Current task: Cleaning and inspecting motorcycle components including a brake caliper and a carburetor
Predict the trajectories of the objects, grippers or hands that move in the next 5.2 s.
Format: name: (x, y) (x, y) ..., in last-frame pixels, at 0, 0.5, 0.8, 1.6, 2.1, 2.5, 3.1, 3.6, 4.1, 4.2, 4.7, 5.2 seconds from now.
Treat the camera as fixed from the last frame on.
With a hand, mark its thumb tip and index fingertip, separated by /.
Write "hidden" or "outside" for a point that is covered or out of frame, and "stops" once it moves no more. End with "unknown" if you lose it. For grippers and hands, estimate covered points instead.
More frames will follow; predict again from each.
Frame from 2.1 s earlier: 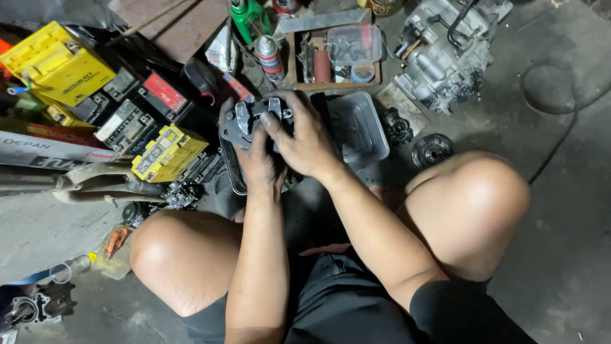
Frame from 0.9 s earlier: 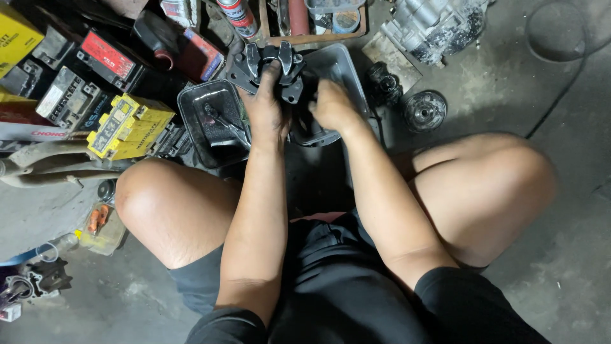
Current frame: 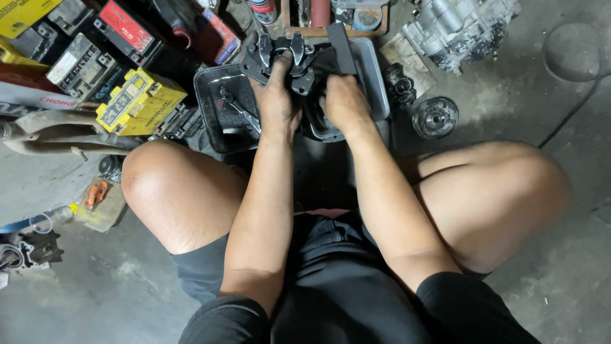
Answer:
dark metal brake caliper: (280, 61) (276, 61) (276, 63) (276, 65) (261, 62) (209, 62) (165, 85) (158, 88) (170, 87) (173, 87) (167, 90) (167, 92)
left hand: (286, 55)/(255, 38) (280, 55)/(250, 39) (283, 56)/(252, 40) (282, 58)/(252, 40) (268, 52)/(253, 40) (207, 53)/(202, 40) (164, 76)/(151, 62) (158, 81)/(141, 66) (169, 82)/(155, 67) (164, 82)/(137, 54) (166, 88)/(154, 72) (165, 90)/(163, 78)
right hand: (322, 99)/(329, 93) (341, 92)/(348, 85) (358, 85)/(352, 78) (327, 105)/(325, 104) (321, 91)/(330, 99) (287, 70)/(290, 63) (236, 92)/(238, 84) (227, 92)/(231, 88) (223, 93)/(228, 76) (230, 90)/(234, 70) (221, 97)/(229, 83) (223, 94)/(227, 82)

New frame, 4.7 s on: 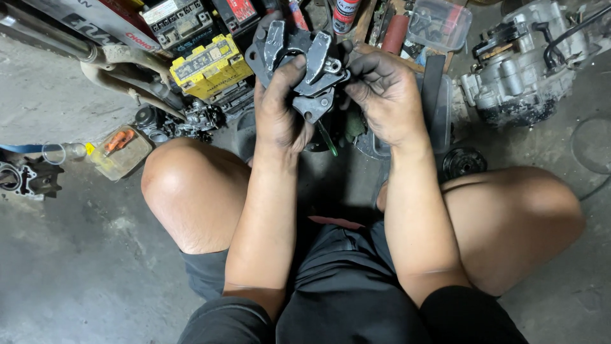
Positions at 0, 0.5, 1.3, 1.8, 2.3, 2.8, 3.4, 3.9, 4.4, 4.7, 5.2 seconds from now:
dark metal brake caliper: (297, 65) (300, 66) (301, 69) (300, 69) (302, 70) (307, 67) (309, 66) (306, 73) (313, 77) stops
left hand: (301, 62)/(291, 44) (302, 65)/(303, 53) (307, 67)/(304, 52) (305, 67)/(294, 45) (310, 65)/(277, 31) (321, 61)/(285, 22) (324, 63)/(294, 32) (320, 74)/(295, 50) (321, 75)/(298, 42) (323, 68)/(287, 26) (321, 70)/(287, 31)
right hand: (345, 86)/(352, 76) (351, 84)/(355, 75) (348, 87)/(355, 69) (346, 92)/(350, 68) (349, 82)/(358, 62) (355, 77)/(363, 62) (355, 74)/(369, 48) (354, 86)/(361, 53) (358, 94)/(365, 72) (357, 88)/(365, 68) (355, 91)/(361, 68)

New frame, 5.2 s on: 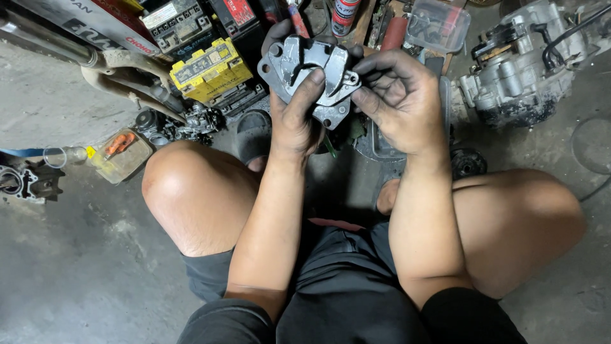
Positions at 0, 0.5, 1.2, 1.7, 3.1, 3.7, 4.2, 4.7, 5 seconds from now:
dark metal brake caliper: (309, 77) (312, 79) (317, 80) (316, 83) (319, 77) (321, 74) (317, 71) (324, 78) (324, 78)
left hand: (319, 73)/(286, 34) (324, 79)/(286, 38) (332, 86)/(315, 60) (331, 94)/(318, 66) (334, 74)/(298, 36) (334, 68)/(299, 37) (318, 54)/(326, 49) (327, 56)/(338, 65) (326, 63)/(332, 64)
right hand: (353, 94)/(359, 71) (360, 91)/(366, 74) (372, 88)/(378, 81) (369, 94)/(375, 79) (371, 79)/(373, 56) (354, 81)/(375, 54) (347, 89)/(365, 44) (345, 106)/(360, 54) (349, 110)/(361, 59)

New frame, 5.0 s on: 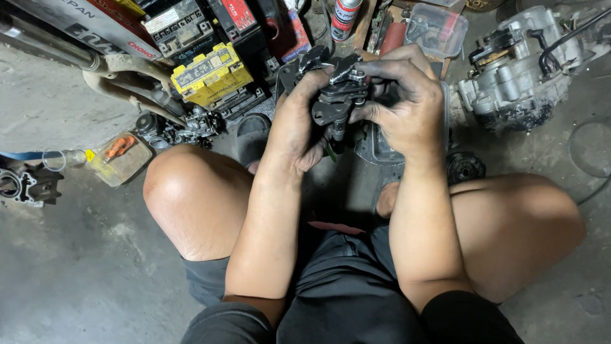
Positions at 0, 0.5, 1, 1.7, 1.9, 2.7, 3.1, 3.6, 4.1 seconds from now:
dark metal brake caliper: (326, 86) (325, 88) (325, 86) (333, 82) (339, 81) (391, 87) (368, 71) (366, 73) (362, 71)
flat dark metal file: hidden hidden hidden (436, 83) (436, 83) (436, 83) (436, 83) (436, 83) (416, 97)
left hand: (328, 71)/(333, 72) (325, 68)/(334, 78) (326, 60)/(337, 74) (340, 73)/(338, 64) (350, 63)/(343, 53) (399, 79)/(390, 68) (377, 66)/(373, 60) (371, 65)/(370, 62) (368, 63)/(354, 55)
right hand: (350, 118)/(363, 67) (345, 116)/(362, 66) (347, 113)/(361, 56) (381, 71)/(366, 52) (373, 79)/(373, 54) (444, 85)/(436, 76) (403, 118)/(425, 118) (408, 108)/(423, 106) (411, 111)/(426, 107)

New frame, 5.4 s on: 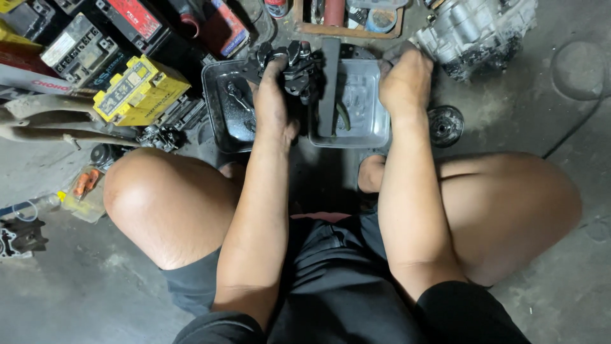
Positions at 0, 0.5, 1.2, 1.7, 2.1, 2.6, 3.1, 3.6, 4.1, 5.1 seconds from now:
dark metal brake caliper: (284, 69) (291, 66) (304, 67) (297, 68) (282, 65) (244, 68) (202, 83) (186, 92) stops
small metal retaining clip: hidden hidden hidden hidden hidden (305, 72) (255, 82) (217, 99) stops
left hand: (284, 58)/(268, 48) (294, 58)/(285, 52) (307, 63)/(307, 57) (299, 61)/(294, 53) (286, 57)/(291, 56) (241, 57)/(247, 52) (199, 74)/(205, 70) (184, 77)/(191, 77) (179, 76)/(176, 68) (184, 78)/(173, 70)
right hand: (389, 64)/(386, 59) (365, 88)/(378, 79) (376, 96)/(365, 98) (377, 95)/(367, 95) (355, 86)/(360, 80) (311, 74)/(306, 60) (262, 83)/(265, 79) (213, 88)/(226, 92) (215, 90)/(225, 93) (222, 85)/(228, 88)

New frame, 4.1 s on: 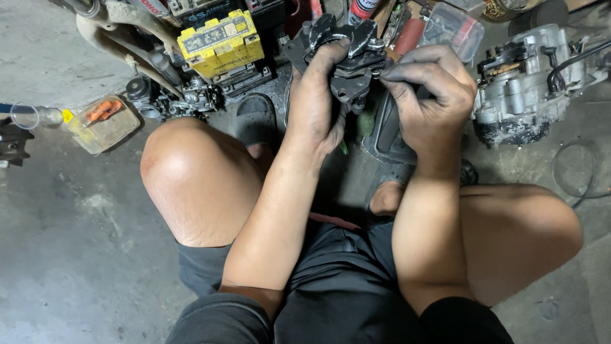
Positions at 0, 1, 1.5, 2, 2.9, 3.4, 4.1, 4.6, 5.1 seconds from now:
dark metal brake caliper: (338, 57) (333, 57) (334, 57) (340, 57) (351, 66) (358, 71) stops
small metal retaining clip: (378, 76) (377, 75) (376, 75) (379, 81) (385, 91) (387, 100) stops
left hand: (346, 43)/(339, 34) (347, 46)/(325, 35) (350, 48)/(328, 35) (353, 49)/(336, 37) (364, 60)/(356, 39) (369, 64)/(360, 52) (369, 63)/(359, 45) stops
right hand: (381, 67)/(388, 73) (385, 66)/(389, 70) (377, 72)/(388, 75) (384, 77)/(388, 65) (388, 95)/(395, 78) (390, 103)/(407, 95) (388, 101)/(398, 82) (390, 105)/(397, 85) (387, 107)/(400, 82)

